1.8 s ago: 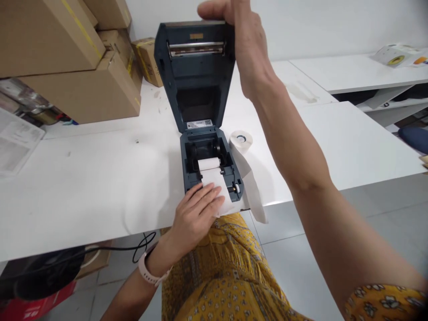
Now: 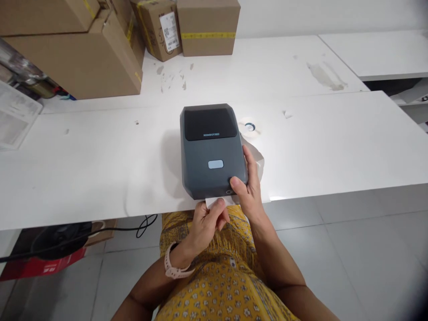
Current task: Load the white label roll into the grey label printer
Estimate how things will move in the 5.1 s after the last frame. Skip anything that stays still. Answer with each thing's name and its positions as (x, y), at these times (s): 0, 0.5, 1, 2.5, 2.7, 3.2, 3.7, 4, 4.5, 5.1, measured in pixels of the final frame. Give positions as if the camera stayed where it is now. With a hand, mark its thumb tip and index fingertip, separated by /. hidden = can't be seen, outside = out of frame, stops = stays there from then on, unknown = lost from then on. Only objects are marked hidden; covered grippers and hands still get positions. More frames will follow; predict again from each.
grey label printer's hinged lid: (213, 150) (210, 150) (212, 131) (203, 45) stops
thin white paper roll: hidden hidden hidden (215, 155) (292, 114) (277, 121) hidden hidden hidden hidden
thick white label roll: (249, 130) (249, 130) (249, 130) (249, 130) (249, 130) (249, 130) (249, 130) (249, 130) (246, 129) (207, 132)
left hand: (225, 198)/(224, 226) (177, 206)/(187, 200) (165, 177)/(158, 139) (189, 150)/(183, 123) (190, 151)/(186, 127) (193, 149)/(187, 127) (191, 150)/(187, 127) (190, 150)/(188, 128) (190, 151)/(187, 127) (190, 152)/(183, 123)
right hand: (231, 179)/(244, 147) (206, 186)/(204, 170) (245, 185)/(259, 123) (210, 157)/(195, 146) (298, 112)/(285, 75) (271, 124)/(280, 109) (274, 116)/(272, 94) (245, 135)/(237, 110) (243, 143)/(239, 107) (207, 148)/(188, 83)

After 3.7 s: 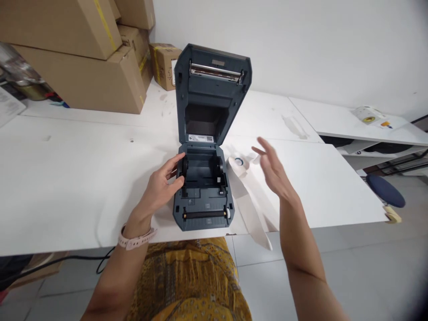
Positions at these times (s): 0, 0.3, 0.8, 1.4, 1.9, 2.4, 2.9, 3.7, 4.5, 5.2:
grey label printer's hinged lid: (210, 95) (210, 95) (210, 95) (210, 95) (210, 95) (210, 95) (210, 95) (210, 95) (210, 95) (211, 104)
thick white label roll: (238, 165) (238, 165) (237, 163) (207, 167) (197, 174) (198, 172) (200, 172) (200, 173) (201, 173) (203, 176)
left hand: (186, 177)/(185, 154) (185, 177)/(185, 155) (185, 178)/(185, 154) (185, 178)/(182, 150) (182, 178)/(179, 151) (182, 177)/(182, 152) (187, 177)/(184, 153) (185, 180)/(185, 154) (207, 221)/(219, 199) (209, 261)/(220, 234)
right hand: (260, 158)/(259, 140) (236, 169)/(231, 146) (233, 174)/(232, 143) (204, 180)/(195, 125) (197, 184)/(177, 149) (202, 232)/(191, 207) (205, 232)/(197, 214) (202, 238)/(196, 215) (200, 256)/(194, 231) (263, 45)/(227, 59)

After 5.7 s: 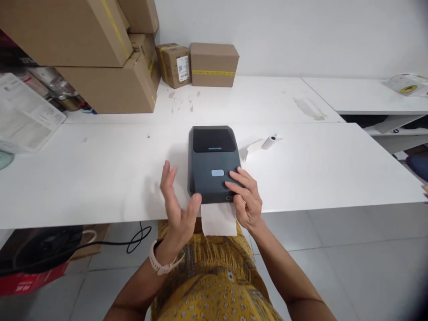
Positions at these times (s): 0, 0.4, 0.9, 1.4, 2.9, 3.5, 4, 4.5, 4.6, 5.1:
grey label printer's hinged lid: (215, 163) (215, 164) (215, 165) (215, 166) (218, 99) (213, 86) stops
thick white label roll: hidden hidden hidden hidden (211, 154) (208, 153) (209, 153) (272, 158) (270, 160) (263, 161)
left hand: (196, 194)/(175, 169) (204, 180)/(186, 158) (228, 225)/(222, 233) (218, 222)/(206, 241) (185, 139)/(175, 123) (194, 164)/(191, 141) stops
right hand: (237, 194)/(225, 184) (237, 190)/(228, 184) (242, 191)/(228, 184) (232, 189)/(220, 175) (254, 96)/(255, 55) (206, 145)/(202, 130) (211, 166)/(199, 136) (266, 168)/(275, 142) (264, 168)/(272, 145) (267, 147)/(274, 136)

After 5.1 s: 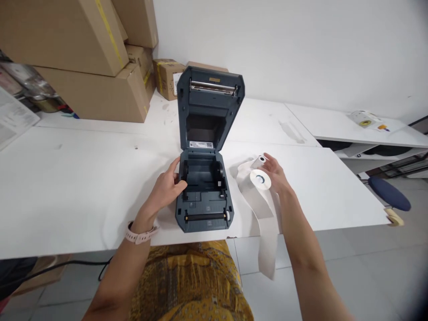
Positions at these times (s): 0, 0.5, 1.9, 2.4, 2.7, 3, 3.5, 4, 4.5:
thin white paper roll: (258, 162) (275, 203) (204, 187) (200, 185) stops
left hand: (184, 181)/(183, 157) (184, 181)/(182, 156) (194, 181)/(187, 154) stops
right hand: (257, 167)/(263, 156) (269, 223)/(230, 204) (196, 186)/(195, 184) (200, 212)/(193, 190) (204, 216)/(193, 189) (209, 222)/(192, 193) (213, 230)/(193, 196) (218, 236)/(194, 203) (212, 257)/(193, 210)

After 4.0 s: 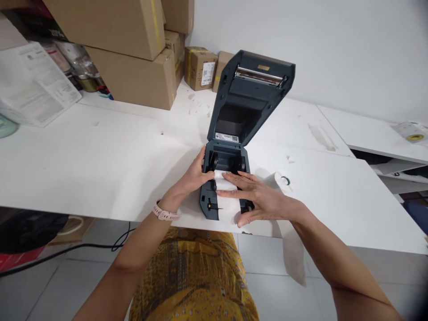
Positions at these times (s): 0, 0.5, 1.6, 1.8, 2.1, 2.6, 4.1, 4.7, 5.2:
grey label printer's hinged lid: (247, 97) (247, 97) (247, 97) (247, 97) (250, 130) (231, 178) (231, 179) (239, 170) (249, 120)
left hand: (219, 172)/(213, 143) (219, 171)/(212, 143) (218, 163)/(211, 144) (210, 155)/(209, 144) (190, 145)/(196, 142) (228, 195)/(208, 160) (210, 236)/(217, 237) (214, 223)/(208, 192) (207, 174)/(199, 156)
right hand: (238, 228)/(217, 193) (231, 247)/(219, 199) (285, 169)/(274, 129) unknown

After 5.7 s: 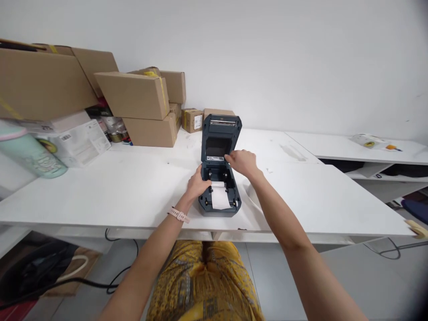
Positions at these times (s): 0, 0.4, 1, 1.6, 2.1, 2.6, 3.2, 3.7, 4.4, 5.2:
grey label printer's hinged lid: (220, 136) (220, 136) (220, 136) (220, 136) (220, 136) (220, 136) (220, 136) (220, 136) (220, 136) (222, 177)
thin white paper roll: (218, 185) (218, 181) (218, 184) (249, 162) (246, 167) stops
thick white label roll: (260, 185) (260, 185) (260, 185) (260, 185) (260, 183) (230, 167) (214, 174) (213, 171) (216, 172) hidden
right hand: (224, 157)/(228, 161) (213, 185)/(212, 180) (217, 186)/(208, 177) (248, 165)/(247, 158) (263, 192)/(262, 176) (234, 183)/(224, 166) (210, 186)/(207, 171) (213, 218)/(208, 190) (252, 151)/(245, 145) (235, 190)/(236, 178)

